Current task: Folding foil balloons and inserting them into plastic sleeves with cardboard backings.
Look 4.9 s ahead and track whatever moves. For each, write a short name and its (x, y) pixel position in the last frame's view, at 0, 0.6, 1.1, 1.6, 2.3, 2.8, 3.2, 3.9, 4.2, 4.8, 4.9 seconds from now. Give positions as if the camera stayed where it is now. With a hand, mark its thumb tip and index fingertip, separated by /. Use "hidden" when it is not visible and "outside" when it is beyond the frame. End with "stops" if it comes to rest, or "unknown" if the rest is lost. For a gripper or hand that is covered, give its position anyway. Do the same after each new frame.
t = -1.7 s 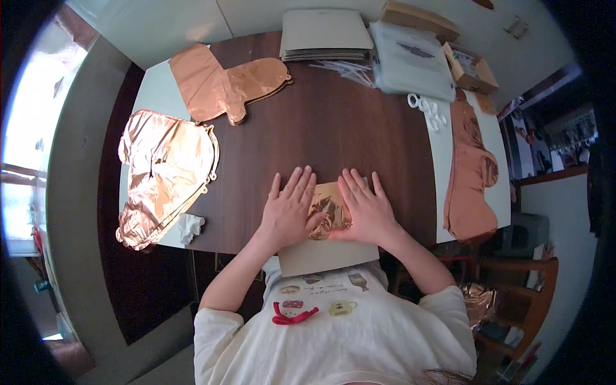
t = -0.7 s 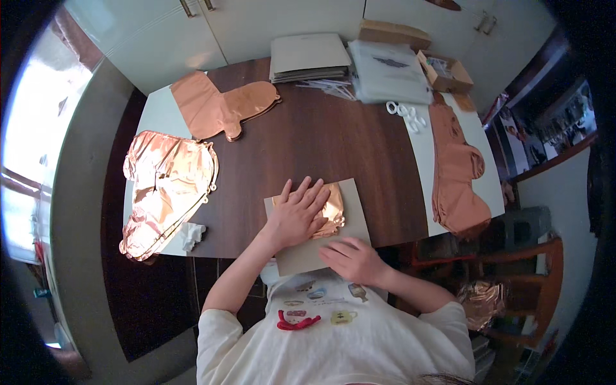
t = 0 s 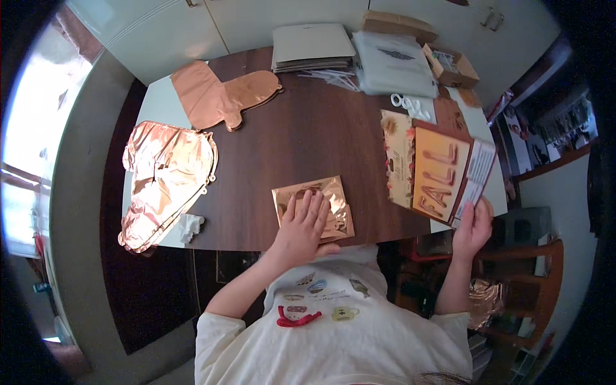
folded copper foil balloon: (314, 210) (291, 229) (242, 203) (316, 199) (323, 200) (326, 201) stops
cardboard backing card: (436, 170) (390, 162) (336, 183) (326, 191) (330, 191) stops
left hand: (335, 243)/(324, 200) (282, 255)/(288, 233) (218, 206)/(231, 195) (297, 196)/(309, 193) (306, 205)/(317, 201) (310, 204)/(318, 200) (302, 208)/(289, 184) (345, 229)/(331, 172) (344, 224)/(344, 174) (344, 223)/(350, 176) (344, 223)/(350, 178)
right hand: (466, 203)/(467, 193) (422, 165)/(430, 143) (311, 216)/(307, 195) (367, 204)/(365, 185) (355, 205)/(333, 162) (364, 207)/(333, 162) (364, 206)/(333, 161) (371, 209)/(334, 162) (368, 211)/(342, 163) (359, 242)/(359, 224) (357, 243)/(358, 223)

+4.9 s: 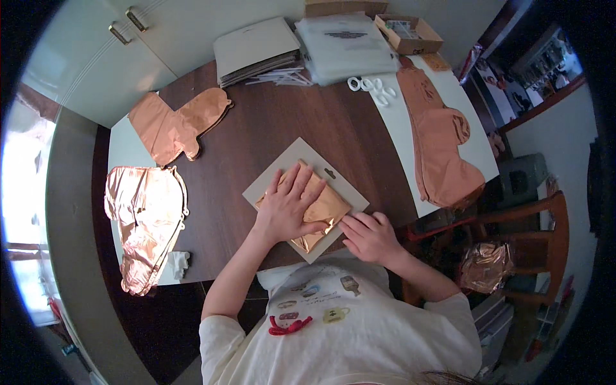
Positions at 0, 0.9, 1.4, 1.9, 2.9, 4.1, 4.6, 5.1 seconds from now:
folded copper foil balloon: (306, 205) (302, 206) (304, 205) (306, 205) (276, 247) (248, 246) (273, 241) (271, 241)
cardboard backing card: (305, 199) (305, 199) (305, 199) (306, 199) (280, 236) (250, 239) (273, 234) (272, 234)
clear plastic sleeve: hidden hidden hidden hidden (344, 44) (303, 131) (277, 161) (276, 175)
left hand: (327, 227)/(323, 179) (326, 233)/(331, 194) (325, 232)/(308, 171) (326, 233)/(312, 170) (277, 272)/(285, 269) (258, 271)/(269, 277) (281, 267)/(292, 268) (279, 262)/(291, 266)
right hand: (345, 242)/(341, 223) (350, 233)/(342, 214) (344, 209)/(339, 199) (343, 209)/(312, 171) (321, 241)/(262, 204) (296, 149)/(299, 149) (263, 185)/(267, 181) (267, 209)/(266, 206)

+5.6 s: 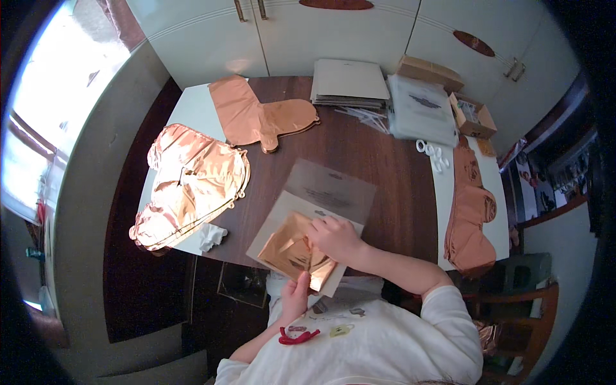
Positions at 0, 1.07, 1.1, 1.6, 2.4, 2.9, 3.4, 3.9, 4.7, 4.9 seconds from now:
folded copper foil balloon: (298, 250) (314, 243) (314, 243) (316, 244) (321, 240) (322, 237) (324, 235) (322, 232) (322, 230) (325, 225)
cardboard backing card: (304, 243) (314, 237) (314, 237) (316, 239) (319, 236) (320, 231) (322, 230) (320, 226) (319, 225) (323, 221)
clear plastic sleeve: (325, 207) (316, 231) (316, 231) (316, 235) (319, 236) (320, 234) (322, 233) (320, 230) (320, 229) (323, 225)
left hand: (303, 270)/(315, 281) (309, 276)/(315, 279) (309, 276)/(315, 279) (299, 279)/(313, 281) (304, 281)/(319, 281) (316, 290)/(320, 286) (286, 263)/(281, 255) (287, 273)/(282, 257) (297, 258)/(303, 241) (296, 249)/(303, 235)
right hand: (315, 236)/(315, 232) (314, 270)/(313, 265) (314, 271)/(313, 265) (314, 282)/(311, 270) (320, 278)/(314, 265) (330, 275)/(327, 251) (341, 271)/(335, 258) (344, 266)/(336, 258) (343, 262)/(334, 253) (348, 259)/(337, 246)

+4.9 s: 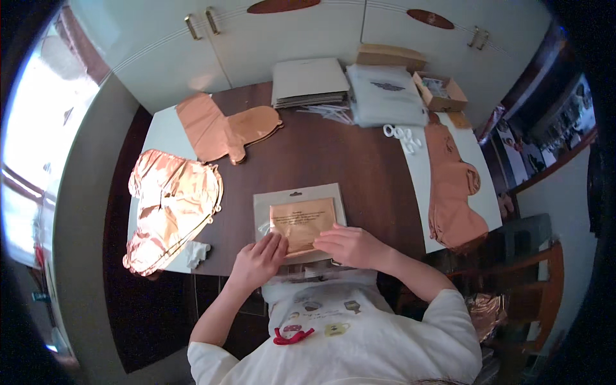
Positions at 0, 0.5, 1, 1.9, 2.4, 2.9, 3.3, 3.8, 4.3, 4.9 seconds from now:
folded copper foil balloon: (302, 225) (304, 217) (297, 214) (298, 215) (297, 213) (297, 213) (297, 213) (297, 213) (299, 213) (294, 203)
cardboard backing card: (299, 222) (300, 217) (296, 218) (294, 210) (292, 209) (292, 209) (292, 209) (292, 209) (293, 208) (291, 199)
clear plastic sleeve: (299, 226) (304, 225) (299, 228) (296, 215) (294, 214) (294, 214) (294, 214) (294, 214) (295, 212) (292, 203)
small white ribbon roll: hidden (413, 145) (305, 233) hidden hidden hidden hidden hidden hidden hidden
thin white straw: hidden hidden hidden hidden (334, 114) (337, 117) (354, 210) (348, 228) hidden hidden
left hand: (278, 254)/(282, 239) (260, 231)/(265, 213) (272, 231)/(277, 209) (295, 235)/(281, 206) (306, 237)/(285, 203) (307, 239)/(286, 204) (305, 239)/(283, 203) (304, 240)/(282, 204) (303, 239)/(294, 208) (299, 222)/(299, 198)
right hand: (331, 255)/(317, 244) (410, 154)/(410, 152) (321, 238)/(323, 234) (344, 125)/(346, 120) (349, 118)/(351, 117) (352, 123)/(354, 121) (363, 215)/(366, 213) (359, 241)/(362, 238) (341, 236)/(337, 217) (326, 235)/(322, 225)

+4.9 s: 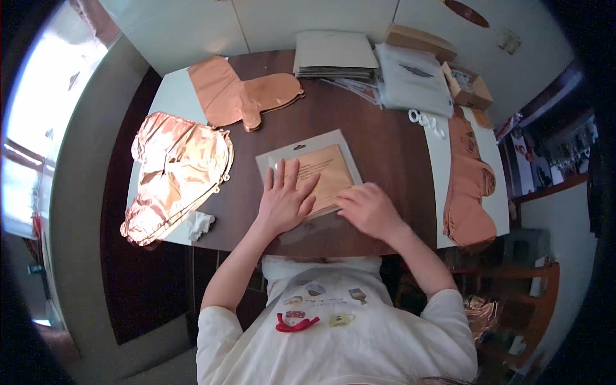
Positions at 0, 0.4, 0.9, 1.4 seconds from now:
thin clear adhesive liner strip: hidden (330, 224) (331, 223) (426, 218)
left hand: (313, 199)/(315, 173) (312, 193)/(319, 171) (313, 194)/(320, 171) (312, 208)/(320, 185)
right hand: (340, 217)/(338, 205) (289, 247)/(289, 239) (291, 239)/(294, 236) (477, 199)/(468, 200)

